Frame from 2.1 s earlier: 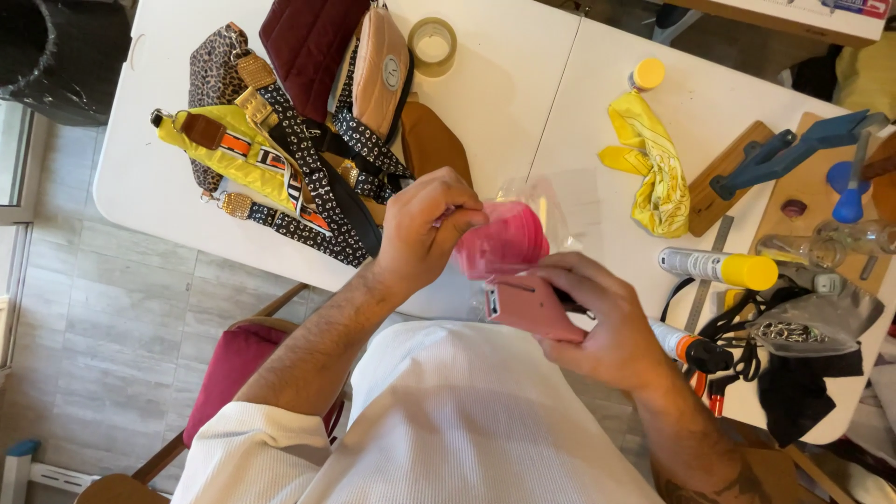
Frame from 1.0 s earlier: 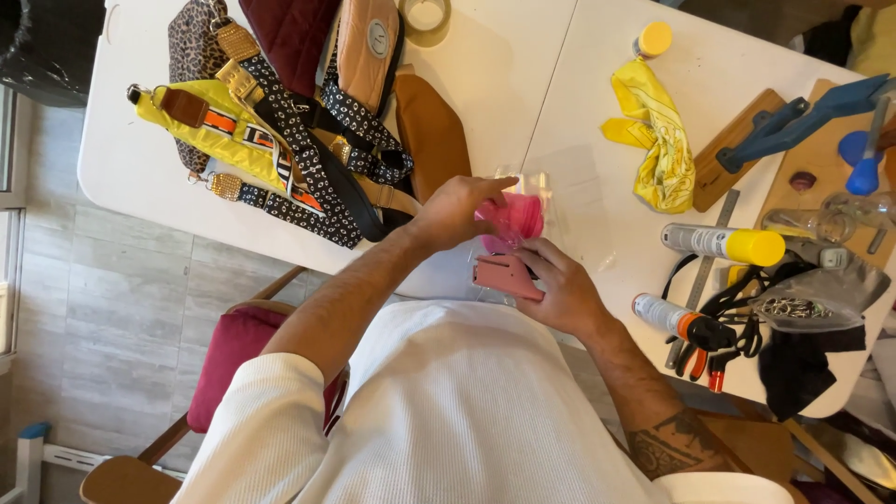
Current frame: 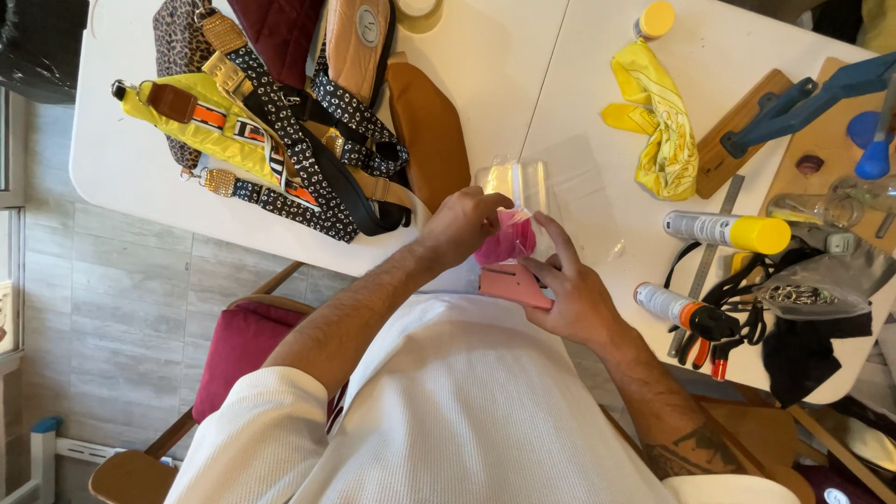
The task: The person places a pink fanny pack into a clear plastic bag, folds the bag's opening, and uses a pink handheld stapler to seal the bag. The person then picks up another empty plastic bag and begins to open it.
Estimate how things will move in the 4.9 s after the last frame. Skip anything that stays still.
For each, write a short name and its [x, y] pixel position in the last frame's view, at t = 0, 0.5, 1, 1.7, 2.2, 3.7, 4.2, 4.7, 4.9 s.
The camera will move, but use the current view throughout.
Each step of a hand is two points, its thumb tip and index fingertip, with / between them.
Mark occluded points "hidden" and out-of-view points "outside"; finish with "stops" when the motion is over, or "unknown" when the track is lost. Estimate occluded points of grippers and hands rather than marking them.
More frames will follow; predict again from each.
pink handheld stapler: [514, 286] [516, 272] [556, 268] [558, 267] [554, 271] [615, 261] [556, 230] [522, 251] [539, 252]
left hand: [493, 229]/[508, 209] [508, 240]/[510, 225] [520, 236]/[517, 230] [532, 242]/[525, 246] [530, 240]/[524, 252] [529, 245]/[520, 239] [508, 236]/[505, 224] [508, 233]/[506, 223] [491, 234]/[489, 227]
right hand: [528, 299]/[522, 260] [528, 291]/[526, 248] [578, 289]/[572, 243] [591, 284]/[582, 240] [579, 276]/[573, 244] [577, 289]/[606, 253] [528, 247]/[546, 225] [511, 281]/[506, 245] [522, 281]/[520, 262]

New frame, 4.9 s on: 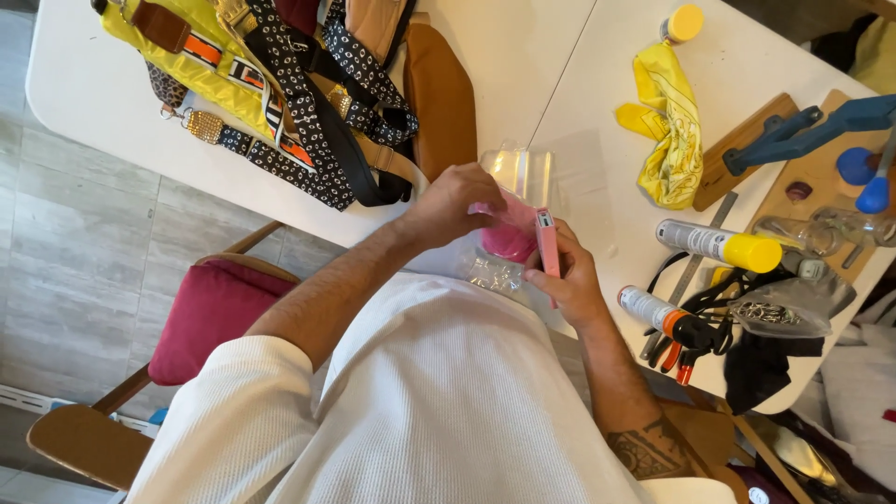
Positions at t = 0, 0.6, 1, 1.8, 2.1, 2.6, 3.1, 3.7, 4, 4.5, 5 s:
pink fanny pack in a clear plastic bag: [508, 231] [525, 231] [524, 217] [525, 218] [525, 215] [532, 214] [540, 194] [553, 96] [543, 99] [536, 102] [534, 45]
pink handheld stapler: [547, 245] [581, 253] [578, 234] [564, 237] [558, 234] [569, 237] [585, 300] [585, 256] [526, 202] [497, 200] [500, 190]
left hand: [503, 221]/[502, 213] [532, 220]/[530, 221] [535, 223]/[532, 224] [531, 227]/[531, 226] [534, 223]/[531, 222] [534, 222]/[529, 223] [549, 154]/[554, 157] [528, 169]/[532, 160] [518, 208]/[519, 193] [504, 208]/[497, 195] [502, 194]/[503, 185]
right hand: [527, 272]/[526, 252] [569, 282]/[578, 237] [609, 250]/[601, 208] [605, 212]/[588, 207] [598, 224]/[591, 214] [603, 248]/[607, 219] [559, 308]/[571, 288] [570, 261]/[571, 254] [524, 203]/[529, 197] [546, 143]/[570, 138] [523, 179]/[534, 166]

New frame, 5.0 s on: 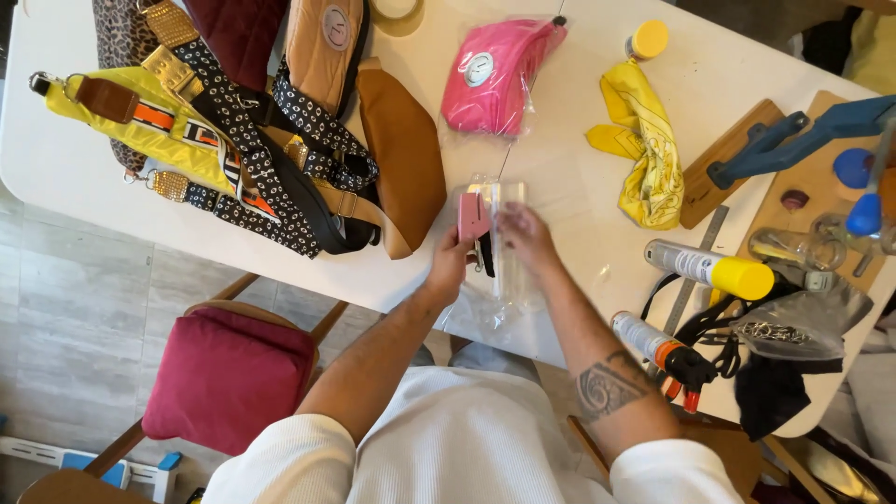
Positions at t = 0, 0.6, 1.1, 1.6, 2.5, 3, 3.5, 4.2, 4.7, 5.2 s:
pink handheld stapler: [475, 227] [592, 206] [604, 198] stops
empty clear plastic bag: hidden hidden [490, 253] [501, 259] [338, 219] [373, 212] [366, 217] [387, 264] [415, 300] [403, 295]
left hand: [476, 231]/[478, 221] [412, 291]/[415, 276] [431, 315]/[436, 304] [466, 312]/[460, 290] [352, 295]/[361, 284] [338, 266]/[330, 249] [322, 268]/[305, 238] [381, 313]/[350, 274] [393, 328]/[392, 307] [393, 333]/[375, 317]
right hand: [496, 215]/[509, 199] [591, 218]/[603, 209] [561, 238]/[569, 226] [545, 266]/[545, 259] [537, 371]/[537, 337] unknown

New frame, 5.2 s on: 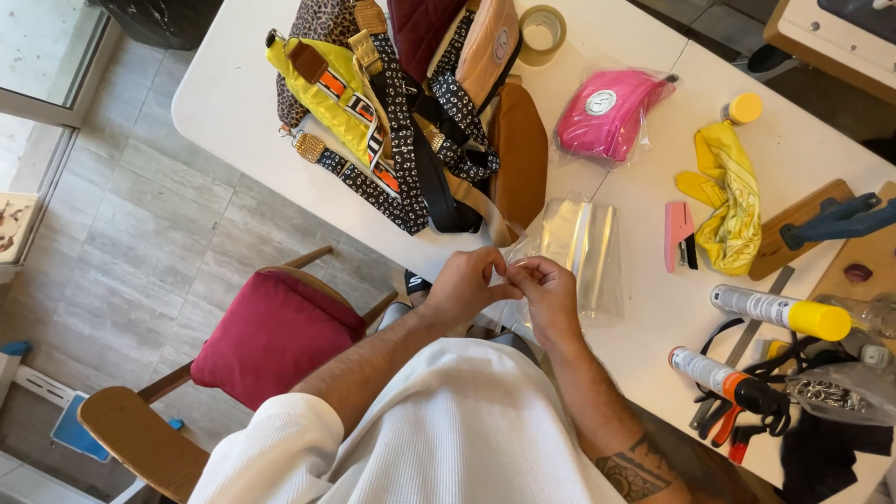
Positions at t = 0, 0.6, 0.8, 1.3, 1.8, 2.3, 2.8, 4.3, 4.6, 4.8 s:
empty clear plastic bag: [515, 269] [516, 277] [516, 250] [480, 231] [478, 222] [513, 201] [531, 232] [566, 253] [605, 306] [603, 281]
left hand: [515, 292]/[501, 275] [513, 255]/[516, 256] [501, 230]/[509, 234] [412, 229]/[411, 219] [524, 261]/[516, 245] [521, 236]/[521, 237] [570, 315]/[568, 315] [529, 233]/[515, 208] [527, 215]/[509, 186] [458, 209]/[444, 187]
right hand: [507, 263]/[513, 263] [555, 246]/[554, 249] [568, 252]/[552, 250] [553, 260]/[552, 251] [521, 238]/[529, 239] [568, 267]/[570, 264] [547, 232]/[539, 213] [601, 270]/[589, 257] [583, 317]/[584, 294] [593, 321]/[591, 300]

